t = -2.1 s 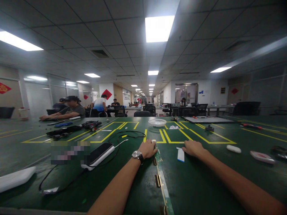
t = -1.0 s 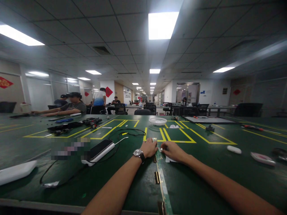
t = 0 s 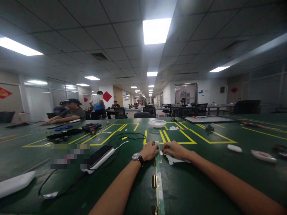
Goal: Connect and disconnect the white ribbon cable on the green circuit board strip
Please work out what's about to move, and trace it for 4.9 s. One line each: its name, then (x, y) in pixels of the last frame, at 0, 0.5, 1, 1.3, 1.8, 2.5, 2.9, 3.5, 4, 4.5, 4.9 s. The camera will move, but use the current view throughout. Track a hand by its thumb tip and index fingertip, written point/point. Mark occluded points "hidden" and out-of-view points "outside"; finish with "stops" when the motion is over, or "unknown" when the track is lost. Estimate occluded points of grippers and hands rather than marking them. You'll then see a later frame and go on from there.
green circuit board strip: (159, 178) (153, 165) (171, 142) (170, 142) (171, 143) (170, 142) (156, 159) (161, 176) (161, 176) (161, 177) (156, 175)
white ribbon cable with blue end: (175, 159) (178, 159) (186, 153) (186, 153) (186, 153) (186, 153) (187, 156) (185, 152) (174, 160) stops
left hand: (158, 150)/(158, 148) (155, 147)/(158, 144) (155, 149)/(158, 145) (156, 150)/(158, 146) (156, 150)/(158, 147) (155, 147)/(157, 145) (156, 146)/(157, 144) (161, 154)/(161, 148) (160, 153)/(160, 149) (160, 153)/(161, 149) (161, 153)/(163, 150)
right hand: (165, 152)/(163, 152) (170, 149)/(165, 150) (186, 143)/(187, 143) (185, 142)/(187, 142) (185, 143)/(186, 142) (183, 140)/(185, 144) (169, 147)/(168, 149) (184, 143)/(186, 144) (168, 152)/(167, 152) (165, 152)/(164, 151) (165, 153)/(165, 153)

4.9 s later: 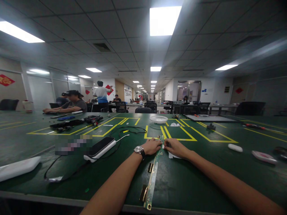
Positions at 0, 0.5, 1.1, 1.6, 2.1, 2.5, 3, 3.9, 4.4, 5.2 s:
green circuit board strip: (155, 168) (155, 166) (171, 140) (171, 140) (170, 140) (161, 169) (162, 169) (163, 170) (163, 170) (169, 140)
white ribbon cable with blue end: (173, 156) (174, 156) (187, 151) (187, 152) (188, 153) (186, 144) (189, 154) (175, 156) (176, 156) (181, 155)
left hand: (161, 148)/(164, 146) (160, 143)/(162, 138) (160, 143)/(161, 141) (161, 144)/(160, 141) (160, 143)/(160, 141) (161, 148)/(163, 143) (162, 148)/(163, 145) (162, 149)/(162, 147) (162, 148)/(163, 147) (159, 143)/(160, 142)
right hand: (165, 148)/(165, 148) (167, 146)/(161, 145) (181, 139)/(182, 141) (181, 140)/(181, 141) (179, 140)/(179, 142) (171, 147)/(162, 147) (179, 144)/(179, 144) (169, 148)/(167, 147) (169, 148)/(168, 149) (178, 140)/(179, 140)

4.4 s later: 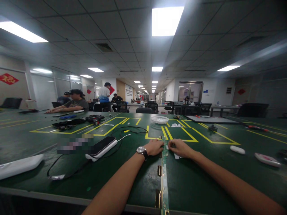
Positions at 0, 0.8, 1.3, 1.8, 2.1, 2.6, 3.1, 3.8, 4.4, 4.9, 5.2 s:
green circuit board strip: (164, 170) (170, 141) (170, 141) (171, 141) (171, 141) (158, 152) (159, 170) (159, 170) (159, 170) (156, 169) (156, 168)
left hand: (163, 149)/(164, 148) (161, 144)/(161, 143) (160, 144)/(161, 142) (161, 145)/(162, 143) (161, 145)/(162, 143) (160, 143)/(161, 141) (163, 150)/(164, 146) (160, 148)/(163, 146) (160, 148)/(163, 146) (159, 148)/(161, 142) (160, 145)/(162, 140)
right hand: (170, 148)/(170, 149) (180, 141)/(180, 141) (178, 142)/(180, 142) (178, 144)/(180, 143) (179, 145)/(180, 145) (174, 146)/(168, 143) (178, 142)/(180, 142) (169, 149)/(165, 144) (167, 149)/(163, 145) (167, 148)/(168, 149) (167, 147)/(162, 145)

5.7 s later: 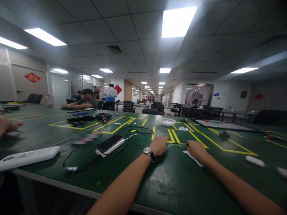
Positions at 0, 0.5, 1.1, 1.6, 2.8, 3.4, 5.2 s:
green circuit board strip: (177, 145) (179, 145) (178, 146) (164, 164) (171, 169) (172, 169) (181, 145)
white ribbon cable with blue end: (194, 158) (195, 159) (196, 161) (196, 161) (185, 158) (185, 157) hidden
left hand: (166, 145)/(169, 141) (166, 145)/(169, 141) (166, 145)/(168, 143) (168, 150)/(173, 147) (172, 154)/(175, 152) (172, 154)/(175, 151) (171, 150)/(171, 148)
right hand: (187, 146)/(187, 146) (191, 146)/(190, 147) (188, 147)/(186, 147) (184, 146)/(180, 145) (178, 150)/(175, 147) (177, 149)/(177, 150) (192, 148)/(191, 146)

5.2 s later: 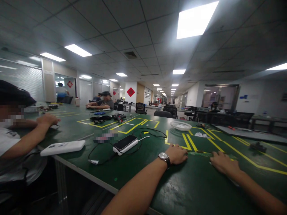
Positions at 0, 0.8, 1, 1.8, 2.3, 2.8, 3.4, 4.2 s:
green circuit board strip: (199, 153) (200, 153) (200, 153) (183, 177) (185, 180) stops
white ribbon cable with blue end: hidden (214, 166) (216, 167) (235, 178) (209, 170) (209, 172) (209, 173) (207, 170)
right hand: (212, 158)/(212, 156) (211, 156)/(212, 156) (210, 155)/(212, 156) (208, 156)/(204, 153) (201, 159)/(197, 153) (197, 159)/(194, 154) (197, 159)/(193, 153) (195, 159)/(191, 156)

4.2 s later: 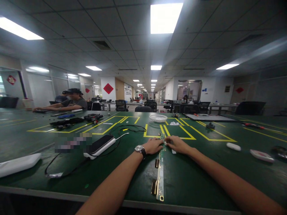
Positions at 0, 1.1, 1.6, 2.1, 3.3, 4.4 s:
green circuit board strip: (161, 164) (167, 139) (168, 140) (160, 147) (161, 166) (160, 165)
white ribbon cable with blue end: (174, 151) (180, 155) (180, 155) (180, 155) (183, 155) (172, 153)
left hand: (163, 147)/(164, 145) (161, 143)/(161, 140) (162, 145)/(161, 144) (162, 140)/(161, 139) (161, 146)/(161, 144) (160, 146)/(162, 143)
right hand: (167, 144)/(165, 143) (176, 139)/(177, 141) (174, 141)/(176, 142) (169, 140)/(167, 142) (170, 145)/(167, 143) (165, 145)/(161, 143)

